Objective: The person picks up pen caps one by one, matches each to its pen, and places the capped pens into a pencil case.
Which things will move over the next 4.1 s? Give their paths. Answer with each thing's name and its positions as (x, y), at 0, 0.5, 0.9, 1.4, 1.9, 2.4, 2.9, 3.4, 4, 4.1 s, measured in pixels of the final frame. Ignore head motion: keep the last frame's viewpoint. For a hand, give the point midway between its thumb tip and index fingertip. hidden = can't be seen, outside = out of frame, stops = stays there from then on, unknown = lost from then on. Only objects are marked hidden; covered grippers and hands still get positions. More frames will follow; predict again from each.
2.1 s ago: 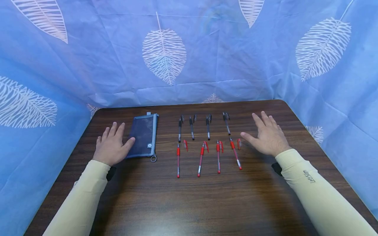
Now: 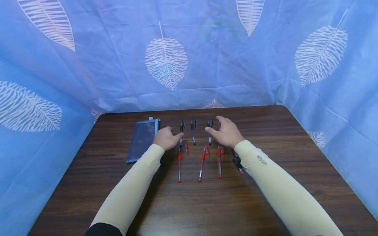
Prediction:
left hand: (181, 132) (184, 134) (186, 134) (187, 138) (187, 137) (187, 138) (184, 136) (183, 137) stops
right hand: (216, 122) (208, 122) (203, 122) (201, 121) (201, 122) (203, 121) (198, 121) (193, 123) (189, 126) (189, 125)

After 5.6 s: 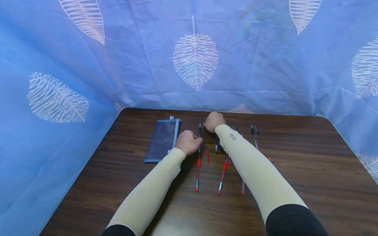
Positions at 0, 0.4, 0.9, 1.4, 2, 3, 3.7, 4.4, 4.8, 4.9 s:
black gel pen: (200, 137) (201, 137) (202, 136) (205, 136) (206, 136) (208, 136) (208, 136) (208, 135) (205, 135) (204, 135)
left hand: (203, 143) (205, 143) (206, 143) (209, 144) (211, 143) (213, 141) (213, 139) (213, 140) (210, 141) (208, 141)
right hand: (211, 125) (212, 121) (214, 119) stops

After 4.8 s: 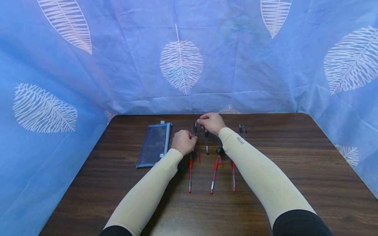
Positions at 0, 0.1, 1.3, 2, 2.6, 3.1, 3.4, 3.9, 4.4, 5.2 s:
clear pen cap with black clip: (196, 125) (194, 125) (187, 129) stops
black gel pen: (207, 142) (207, 142) (207, 142) (207, 142) (207, 142) (208, 139) (207, 139) (204, 137) (204, 136) (201, 136)
left hand: (199, 141) (198, 141) (193, 142) (205, 139) (214, 141) (213, 141) (212, 141) (208, 138) (207, 137) (205, 138)
right hand: (203, 120) (203, 120) (216, 121) (221, 121) (221, 122) (222, 123) (221, 123) (220, 123) (217, 125) (213, 129)

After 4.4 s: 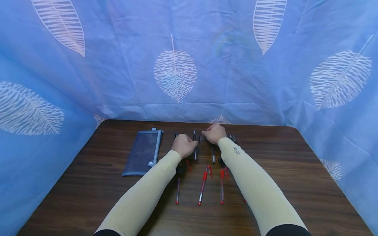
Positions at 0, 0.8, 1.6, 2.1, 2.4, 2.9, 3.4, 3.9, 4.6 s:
clear pen cap with black clip: (200, 138) (197, 138) (198, 139) (203, 134) (205, 132) (204, 127) (201, 129) (200, 132) (200, 133)
right hand: (209, 134) (204, 138) (204, 139) (207, 132) (211, 131) (207, 124) (205, 124) (204, 126) (203, 127)

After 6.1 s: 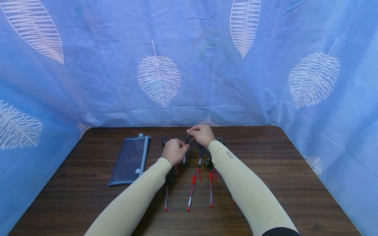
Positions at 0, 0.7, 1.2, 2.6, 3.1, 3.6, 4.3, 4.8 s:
black gel pen: (186, 148) (184, 148) (183, 149) (180, 143) stops
clear pen cap with black clip: (188, 136) (184, 138) (183, 140) (180, 140) stops
black gel pen: (201, 155) (201, 155) (201, 155) (201, 155) (201, 155) (201, 152) (197, 151) (194, 149)
left hand: (191, 149) (189, 149) (190, 150) (203, 155) (207, 156) (206, 156) (201, 154) (199, 153)
right hand: (192, 131) (198, 132) (201, 131) (213, 131) (214, 132) (216, 133) (214, 136) (211, 138)

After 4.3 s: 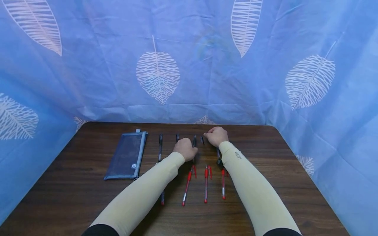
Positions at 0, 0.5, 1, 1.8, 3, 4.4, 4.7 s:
clear pen cap with black clip: (203, 140) (203, 140) (199, 139) (201, 138) (197, 129) (195, 133) (195, 133)
right hand: (211, 134) (208, 136) (205, 139) (206, 137) (201, 126) (199, 129) (199, 129)

